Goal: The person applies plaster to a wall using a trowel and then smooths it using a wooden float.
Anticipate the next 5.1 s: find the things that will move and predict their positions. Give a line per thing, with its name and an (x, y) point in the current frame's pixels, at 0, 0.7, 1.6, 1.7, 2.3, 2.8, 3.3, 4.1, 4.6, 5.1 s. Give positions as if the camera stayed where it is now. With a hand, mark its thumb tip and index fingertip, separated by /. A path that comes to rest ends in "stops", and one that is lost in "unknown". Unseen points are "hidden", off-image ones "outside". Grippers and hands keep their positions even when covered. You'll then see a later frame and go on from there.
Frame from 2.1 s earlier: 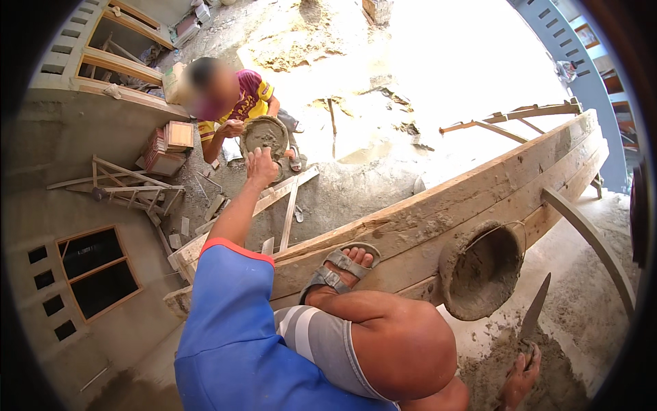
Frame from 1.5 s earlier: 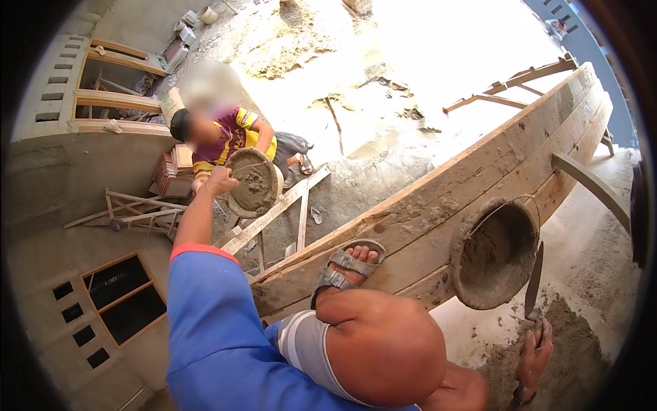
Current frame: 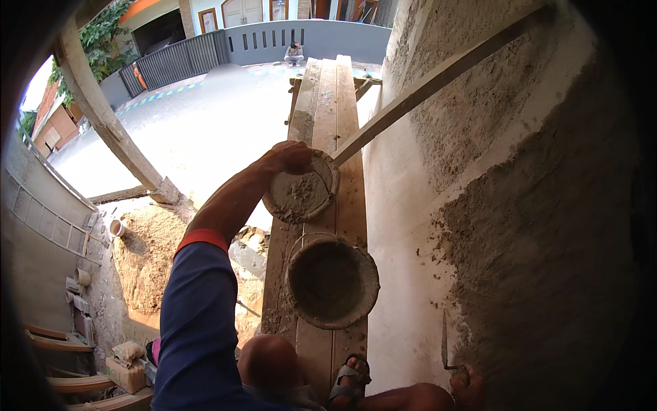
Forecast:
metal trowel with wooden handle: (446, 351) (409, 273) (333, 291) (336, 293) (339, 302) (345, 251) (295, 259) (294, 296) (361, 249) (340, 271)
white mortar bucket with wire handle: (301, 186) (314, 186) stops
white mortar bucket with wire handle: hidden hidden (177, 362) (177, 362) (202, 366) (172, 379) outside outside outside hidden
left hand: (311, 166)/(299, 164) (236, 321)/(229, 314) (198, 364)/(186, 359) (193, 366)/(181, 361) (193, 364)/(191, 373) (176, 377)/(179, 389) outside outside (278, 329)/(264, 307) (309, 296)/(301, 272)
right hand: (456, 376)/(457, 377) (429, 304)/(436, 287) (361, 303)/(353, 283) (367, 307)/(361, 288) (377, 312)/(370, 289) (374, 267)/(364, 249) (331, 251)/(313, 239) (329, 289)/(324, 274) (390, 260)/(390, 254) (356, 273)/(357, 271)

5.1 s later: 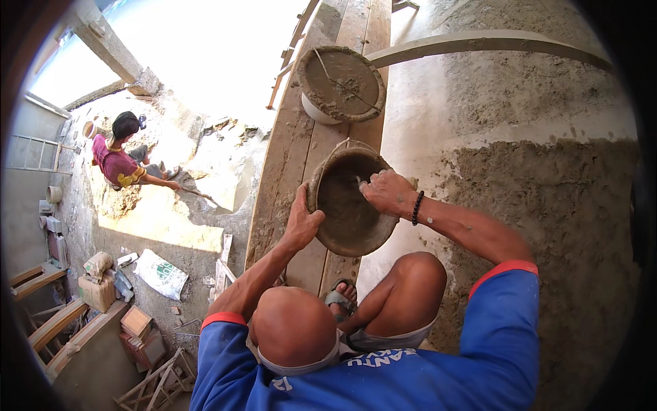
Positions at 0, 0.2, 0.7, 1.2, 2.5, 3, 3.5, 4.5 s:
metal trowel with wooden handle: (356, 189) (355, 202) (382, 207) (374, 202) (410, 187) (374, 222) (385, 214) (594, 248)
mortar-coated bucket: (352, 201) (359, 200) (365, 200) (360, 197) (369, 201) (375, 204) (369, 200) (357, 193)
left hand: (320, 212)/(313, 182) (322, 205)/(317, 175) (328, 199)/(330, 171) (323, 195)/(326, 171) (343, 197)/(340, 184) (355, 198)/(353, 184) (339, 192)/(339, 180) (330, 185)/(334, 175)
right hand: (374, 196)/(375, 194) (375, 216)/(376, 212) (385, 226)/(387, 222) (384, 222)/(388, 218) (425, 201)/(426, 196) (392, 231)/(394, 227) (399, 234)/(402, 231) (587, 279)/(590, 274)

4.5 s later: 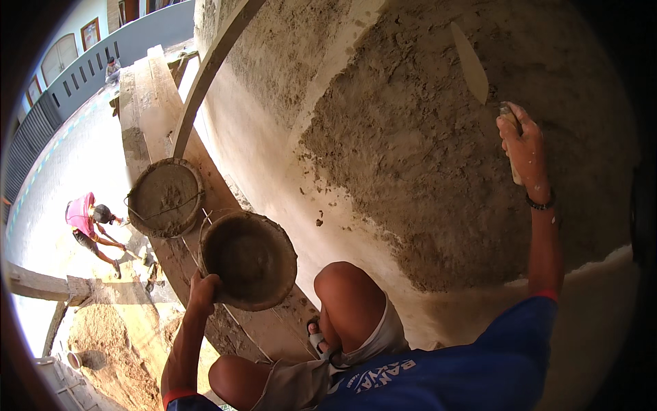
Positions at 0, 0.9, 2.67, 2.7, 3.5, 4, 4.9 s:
metal trowel with wooden handle: (478, 86) (276, 259) (339, 136) (340, 133) (439, 28) hidden (437, 111)
mortar-coated bucket: (248, 261) (254, 243) (236, 263) (237, 263) (251, 260) (241, 256) (355, 179)
left hand: (222, 277)/(221, 266) (223, 255)/(214, 229) (210, 291)/(201, 266) (211, 290)/(202, 265) (222, 280)/(216, 255) (214, 276)/(206, 253) (237, 245)/(220, 166)
right hand: (501, 121)/(502, 111) (298, 253)/(291, 244) (357, 152)/(360, 143) (362, 147)/(365, 138) (473, 60)/(480, 42) unknown

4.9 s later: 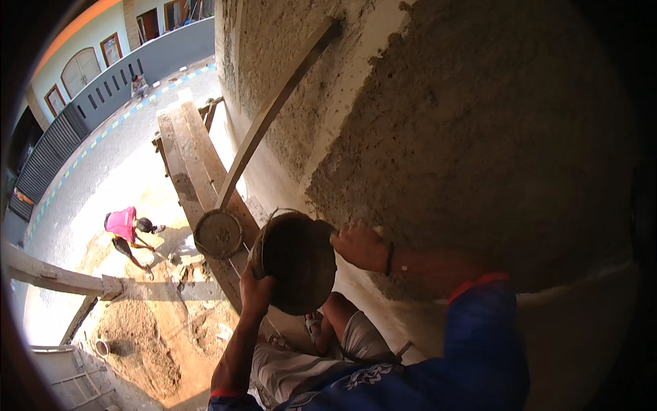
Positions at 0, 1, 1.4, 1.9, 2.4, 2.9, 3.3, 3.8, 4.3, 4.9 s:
metal trowel with wooden handle: (326, 236) (337, 261) (352, 231) (405, 129) (479, 113) (385, 261) (428, 271) (388, 352) (382, 304) (455, 334)
mortar-coated bucket: (295, 263) (317, 248) (310, 230) (230, 270) (288, 282) (382, 290) (393, 311) (379, 316) (381, 306) (277, 347)
left hand: (268, 279)/(262, 259) (270, 287)/(258, 239) (256, 289)/(240, 244) (201, 332)/(181, 293) (258, 337)/(239, 303) (342, 336)/(322, 289) (361, 353)/(334, 304) (345, 363)/(319, 316) (336, 367)/(315, 321) (254, 396)/(229, 364)
right hand: (344, 244)/(346, 239) (388, 283)/(383, 258) (408, 262)/(401, 230) (533, 155)/(492, 122) (527, 155)/(514, 137) (421, 284)/(409, 271) (458, 283)/(449, 270) (410, 352)/(406, 329) (427, 328)/(427, 305) (525, 327)/(511, 293)

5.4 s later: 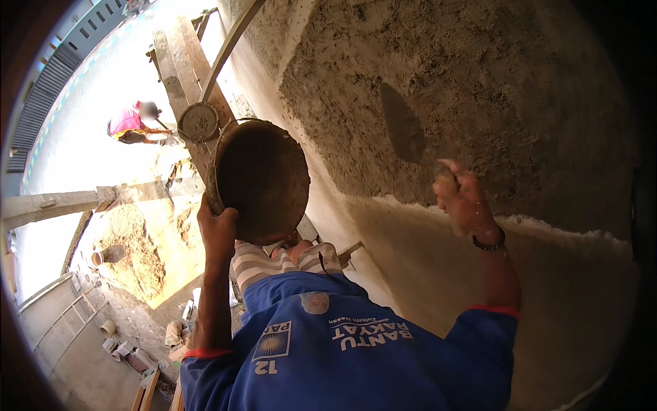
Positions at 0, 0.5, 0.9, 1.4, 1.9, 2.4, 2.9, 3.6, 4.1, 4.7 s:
metal trowel with wooden handle: (411, 139) (357, 189) (336, 230) (325, 193) (287, 209) (427, 172) (360, 195) hidden hidden (353, 218)
mortar-coated bucket: (259, 182) (336, 201) (340, 205) (315, 186) (228, 179) (251, 195) (345, 208) (372, 199) (365, 188) (279, 158)
left hand: (230, 212)/(223, 188) (310, 215)/(307, 183) (313, 220)/(310, 184) (276, 205)/(275, 178) (207, 212)/(197, 191) (225, 222)/(216, 198) (309, 219)/(309, 187) (341, 204)/(346, 167) (325, 204)/(326, 169) (244, 197)/(233, 166)
right hand: (437, 182)/(436, 161) (376, 199)/(376, 191) (347, 240)/(342, 226) (347, 221)/(353, 207) (341, 227)/(337, 204) (444, 210)/(448, 193) (378, 213)/(376, 204) (367, 230)/(365, 222) (381, 222)/(380, 217) (432, 250)/(424, 212)

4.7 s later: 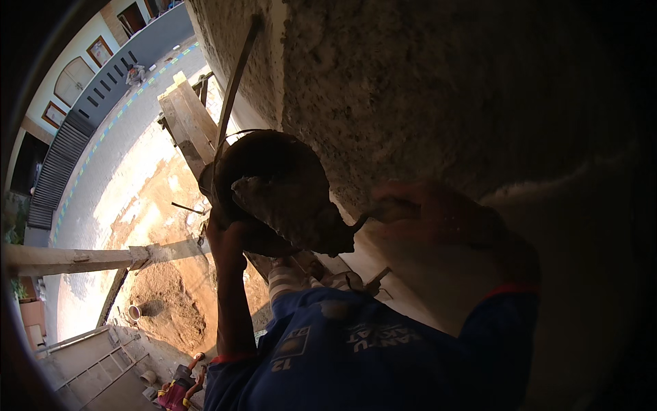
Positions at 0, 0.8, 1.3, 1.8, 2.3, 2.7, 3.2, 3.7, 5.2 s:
metal trowel with wooden handle: (313, 218) (339, 195) hidden hidden hidden (328, 188) (244, 175) (386, 93) hidden
mortar-coated bucket: (267, 190) (300, 195) (326, 187) (341, 183) (324, 185) (311, 169) (223, 191) (241, 200) (349, 183)
left hand: (244, 223)/(235, 202) (261, 224)/(256, 194) (278, 204)/(281, 168) (308, 198)/(308, 160) (296, 200)/(291, 173) (274, 190)/(270, 162) (204, 220)/(191, 199) (223, 224)/(214, 202) (317, 190)/(319, 156)
right hand: (388, 233)/(377, 203) (382, 219)/(374, 202) (360, 216)/(352, 201) (378, 210)/(378, 204) (354, 224)/(351, 222) (359, 204)/(356, 198) (324, 185)/(316, 160) (430, 132)/(434, 120) (395, 200)/(396, 192)

